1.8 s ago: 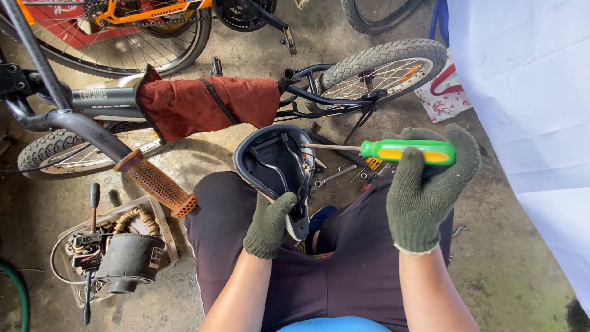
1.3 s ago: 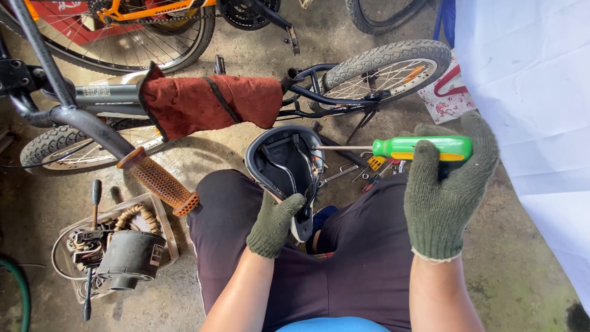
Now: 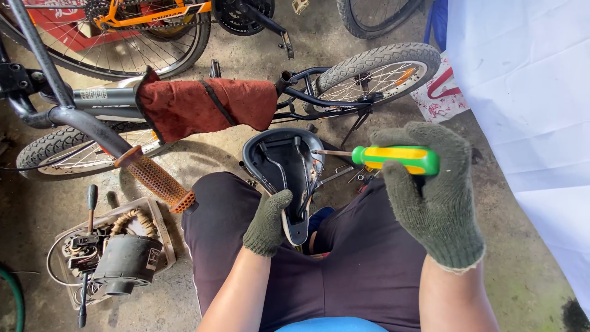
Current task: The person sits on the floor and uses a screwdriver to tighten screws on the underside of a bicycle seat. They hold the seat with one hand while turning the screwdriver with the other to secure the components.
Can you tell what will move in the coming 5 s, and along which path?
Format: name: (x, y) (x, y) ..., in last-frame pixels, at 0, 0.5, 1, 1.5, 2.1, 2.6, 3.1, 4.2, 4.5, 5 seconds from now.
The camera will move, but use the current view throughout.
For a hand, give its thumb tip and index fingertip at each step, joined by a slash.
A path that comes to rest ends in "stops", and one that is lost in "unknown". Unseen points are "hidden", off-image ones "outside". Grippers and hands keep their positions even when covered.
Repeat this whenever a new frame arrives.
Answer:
green and yellow screwdriver: (378, 158) (379, 162) (382, 153) (389, 151) (386, 149) (370, 155) (385, 147) (377, 141) (384, 142) (389, 143)
left hand: (286, 198)/(293, 170) (283, 198)/(286, 173) (287, 199)/(289, 173) (296, 207)/(286, 174) (284, 199)/(285, 168) (283, 197)/(296, 177) (280, 194)/(292, 181) (271, 193)/(285, 179) (285, 198)/(282, 164) (290, 202)/(284, 171)
right hand: (382, 162)/(412, 132) (387, 173)/(411, 131) (399, 158)/(428, 131) (405, 133)/(455, 114) (405, 148)/(418, 128) (379, 151)/(401, 132) (388, 144)/(477, 96) (409, 145)/(436, 104) (399, 131)/(466, 94) (416, 137)/(458, 110)

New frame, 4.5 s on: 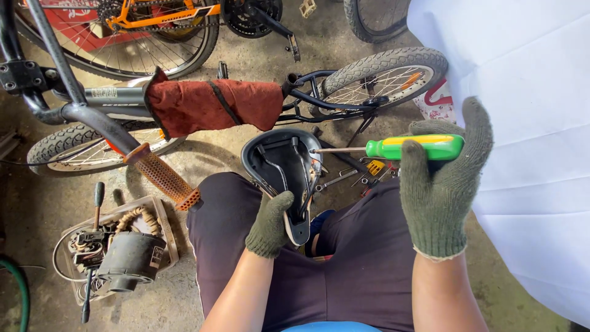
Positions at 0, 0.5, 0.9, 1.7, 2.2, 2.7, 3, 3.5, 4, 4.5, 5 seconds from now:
left hand: (288, 201)/(286, 166) (293, 205)/(288, 174) (291, 202)/(287, 174) (289, 203)/(282, 170) (295, 205)/(289, 178) (291, 205)/(284, 175) (287, 201)/(284, 170) (289, 205)/(284, 175) (294, 206)/(286, 176) (290, 207)/(285, 177) (297, 209)/(289, 178)
right hand: (406, 139)/(474, 104) (423, 145)/(466, 120) (429, 139)/(461, 113) (415, 152)/(439, 123) (427, 141)/(462, 124) (433, 153)/(469, 126) (424, 152)/(465, 125) (427, 158)/(461, 130) (436, 151)/(477, 124) (435, 150)/(470, 123) (436, 155)/(489, 130)

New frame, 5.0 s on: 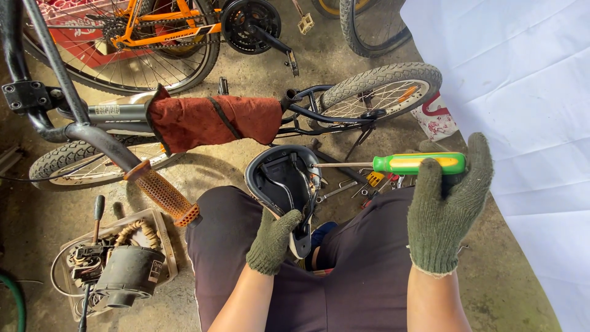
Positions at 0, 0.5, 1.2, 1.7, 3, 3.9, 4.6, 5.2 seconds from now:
right hand: (428, 165)/(477, 141) (427, 159)/(475, 137) (431, 157)/(472, 129) (420, 164)/(471, 139) (415, 157)/(469, 124) (427, 171)/(479, 140) (435, 165)/(463, 145) (427, 164)/(476, 143)

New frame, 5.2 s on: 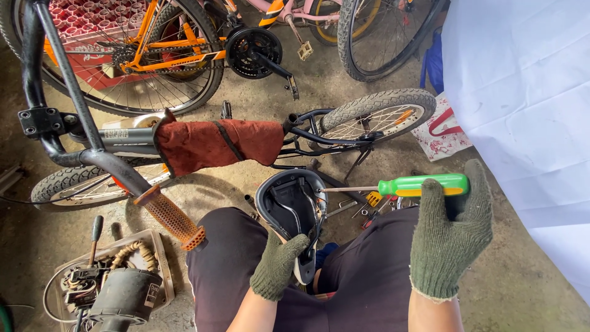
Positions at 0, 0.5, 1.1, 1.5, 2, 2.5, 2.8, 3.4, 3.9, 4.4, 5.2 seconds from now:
right hand: (428, 186)/(473, 167) (427, 191)/(470, 172) (438, 198)/(484, 173) (423, 187)/(474, 171) (430, 191)/(464, 174) (439, 197)/(462, 172) (435, 193)/(468, 168) (444, 197)/(465, 174) (437, 198)/(468, 176) (438, 196)/(463, 178) (445, 197)/(470, 179)

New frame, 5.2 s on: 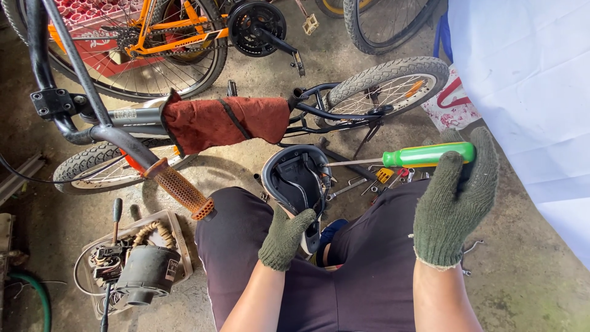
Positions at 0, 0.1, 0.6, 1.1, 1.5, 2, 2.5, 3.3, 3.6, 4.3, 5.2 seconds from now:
left hand: (311, 218)/(301, 187) (312, 218)/(301, 189) (310, 218)/(298, 186) (308, 217)/(300, 190) (307, 216)/(297, 187) (304, 214)/(294, 188) (301, 212)/(290, 186) (305, 215)/(291, 188) (303, 214)/(291, 188) (299, 213)/(289, 185) (302, 213)/(293, 189)
right hand: (453, 156)/(479, 136) (457, 158)/(482, 135) (450, 156)/(493, 136) (446, 152)/(480, 131) (444, 151)/(484, 132) (445, 153)/(493, 126) (436, 146)/(481, 126) (440, 154)/(465, 136) (449, 161)/(479, 132) (436, 154)/(462, 132) (436, 154)/(464, 132)

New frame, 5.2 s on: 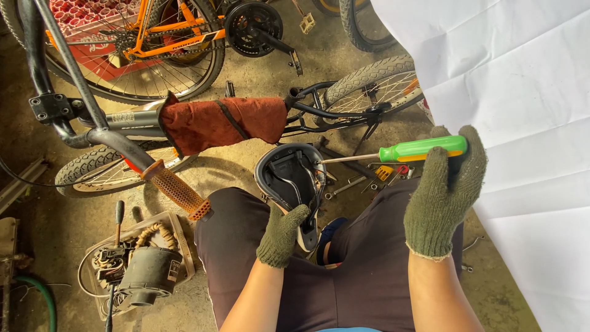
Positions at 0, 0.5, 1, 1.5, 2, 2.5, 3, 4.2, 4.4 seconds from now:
right hand: (435, 151)/(464, 129) (432, 157)/(463, 134) (436, 158)/(468, 138) (438, 158)/(467, 135) (428, 158)/(467, 139) (425, 158)/(464, 140) (426, 156)/(474, 136) (424, 152)/(471, 136) (431, 156)/(472, 137)

